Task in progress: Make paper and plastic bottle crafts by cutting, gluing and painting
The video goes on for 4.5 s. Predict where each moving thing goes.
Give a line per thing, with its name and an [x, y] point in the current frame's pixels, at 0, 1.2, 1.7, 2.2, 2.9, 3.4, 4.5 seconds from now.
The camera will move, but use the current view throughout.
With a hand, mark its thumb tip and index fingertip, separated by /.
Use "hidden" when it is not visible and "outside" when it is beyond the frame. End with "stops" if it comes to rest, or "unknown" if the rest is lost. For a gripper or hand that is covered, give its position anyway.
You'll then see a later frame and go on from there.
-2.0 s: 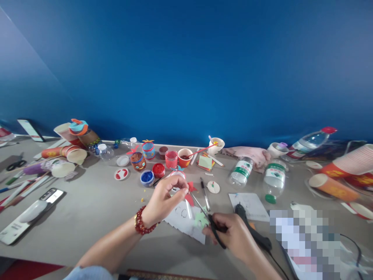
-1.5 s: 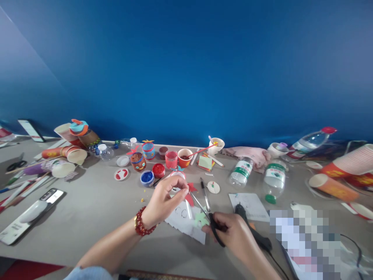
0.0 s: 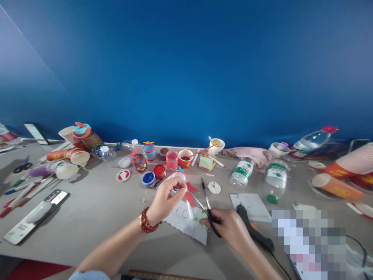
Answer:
black-handled scissors: [207, 212] [205, 186] [202, 189] [196, 212] stops
small red paper piece: [189, 188] [192, 193] [192, 196] [188, 193] stops
left hand: [185, 188]/[187, 192] [190, 196]/[190, 199] [189, 197]/[189, 200] [186, 191]/[184, 194] stops
right hand: [202, 218]/[218, 229] [192, 196]/[195, 198] [191, 201]/[196, 203] [193, 223]/[192, 227] [194, 226]/[193, 229] [194, 226]/[194, 229] [190, 224]/[194, 227]

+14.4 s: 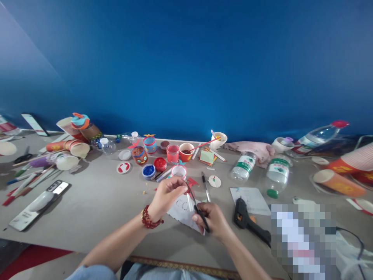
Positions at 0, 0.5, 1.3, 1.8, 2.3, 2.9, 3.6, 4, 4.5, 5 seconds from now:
right hand: [190, 216]/[200, 222] [190, 217]/[200, 222] [192, 217]/[197, 223] [192, 219]/[197, 224] [197, 223]/[194, 226] [193, 221]/[195, 224] [195, 221]/[199, 223] [198, 221]/[198, 224] [200, 225]/[197, 227] [198, 221]/[197, 224]

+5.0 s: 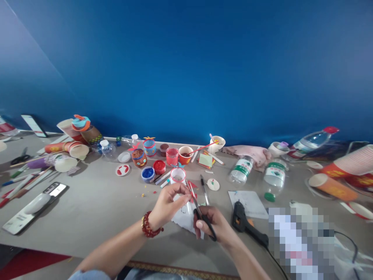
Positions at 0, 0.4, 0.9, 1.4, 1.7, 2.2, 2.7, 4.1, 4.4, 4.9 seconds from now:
black-handled scissors: [198, 210] [198, 210] [197, 209] [197, 210] [197, 210] [196, 209] [196, 209] [197, 209] [197, 209] [213, 197]
right hand: [197, 223]/[196, 227] [195, 224]/[197, 227] [193, 221]/[196, 225] [195, 221]/[196, 225] [194, 222]/[196, 226] [194, 221]/[196, 226] [192, 220]/[195, 225] [189, 220]/[196, 223] [189, 218]/[197, 224] [201, 205]/[202, 210]

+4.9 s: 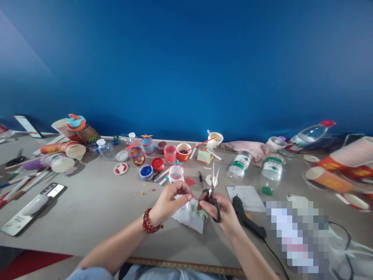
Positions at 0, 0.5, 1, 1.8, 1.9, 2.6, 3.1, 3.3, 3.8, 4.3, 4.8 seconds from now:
black-handled scissors: [211, 193] [209, 191] [207, 192] [198, 209] [198, 209] [197, 208] [202, 204] [209, 195] [203, 196] [205, 198] [208, 196]
small red paper piece: [194, 198] [194, 196] [194, 195] [189, 195] [189, 195] [189, 195] [189, 195] [191, 196] [192, 201] [193, 205] [193, 200]
left hand: [193, 195]/[191, 197] [193, 196]/[192, 195] [193, 192]/[190, 196] [189, 191]/[188, 195] [189, 191]/[188, 195] [190, 191]/[187, 194] [190, 191]/[188, 194] [192, 193]/[190, 196] [191, 200]/[192, 202] [190, 205]/[194, 203] [192, 198]/[192, 200]
right hand: [199, 201]/[201, 206] [196, 196]/[199, 202] [193, 195]/[195, 201] [195, 222]/[197, 226] [195, 222]/[197, 226] [192, 219]/[198, 224] [195, 212]/[199, 220] [197, 202]/[198, 208] [197, 199]/[193, 209] [194, 205]/[195, 212] [195, 202]/[195, 207]

